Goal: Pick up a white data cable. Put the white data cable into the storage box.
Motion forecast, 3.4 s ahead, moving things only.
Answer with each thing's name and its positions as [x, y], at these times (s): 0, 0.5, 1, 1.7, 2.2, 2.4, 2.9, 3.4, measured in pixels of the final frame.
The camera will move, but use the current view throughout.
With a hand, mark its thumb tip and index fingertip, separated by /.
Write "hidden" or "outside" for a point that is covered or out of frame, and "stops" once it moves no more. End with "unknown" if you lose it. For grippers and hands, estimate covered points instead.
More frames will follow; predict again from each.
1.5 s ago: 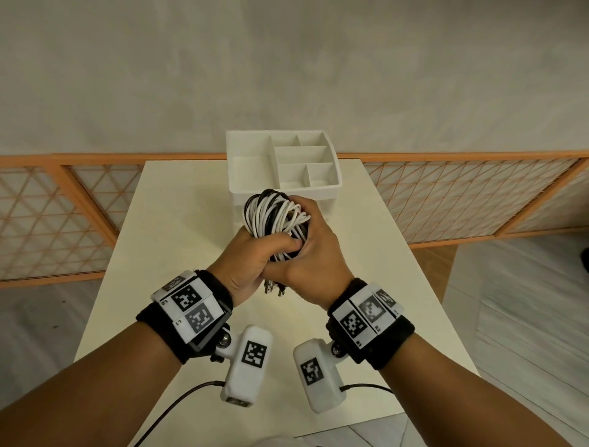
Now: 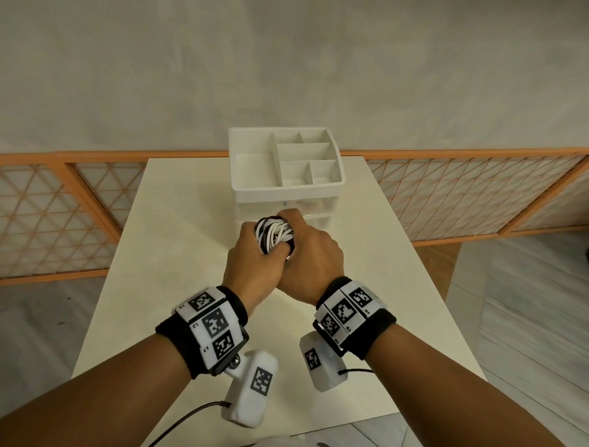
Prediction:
bundle of white and black data cables: [274, 237] [279, 244] [319, 252] [323, 222] [277, 238] [276, 245] [287, 244] [293, 246]
left hand: [284, 239]/[274, 225] [298, 256]/[291, 247] [270, 248]/[272, 247] [306, 274]/[304, 275] [276, 285]/[276, 260] [265, 261]/[267, 248] [274, 253]/[277, 235] [281, 249]/[279, 234]
right hand: [268, 260]/[275, 220] [271, 267]/[277, 227] [300, 268]/[314, 236] [311, 235]/[319, 203] [283, 259]/[269, 222] [287, 265]/[269, 234] [276, 263]/[271, 228] [282, 272]/[293, 236]

